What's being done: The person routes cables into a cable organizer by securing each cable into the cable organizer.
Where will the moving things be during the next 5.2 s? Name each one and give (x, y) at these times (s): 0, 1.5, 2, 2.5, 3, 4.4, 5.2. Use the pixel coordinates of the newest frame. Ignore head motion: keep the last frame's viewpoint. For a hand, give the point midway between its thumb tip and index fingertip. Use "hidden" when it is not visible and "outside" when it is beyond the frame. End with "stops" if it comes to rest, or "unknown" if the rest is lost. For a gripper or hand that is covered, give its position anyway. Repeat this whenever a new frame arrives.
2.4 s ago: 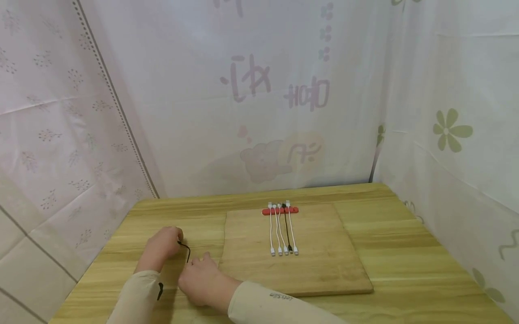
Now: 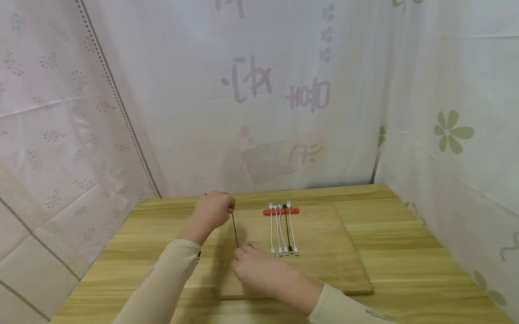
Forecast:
short black cable: (235, 231) (281, 226) (294, 224) (298, 224) stops
left hand: (239, 212) (292, 200) (302, 200) (307, 202) (309, 202) (303, 203) (304, 204)
right hand: (251, 269) (298, 255) (314, 253) stops

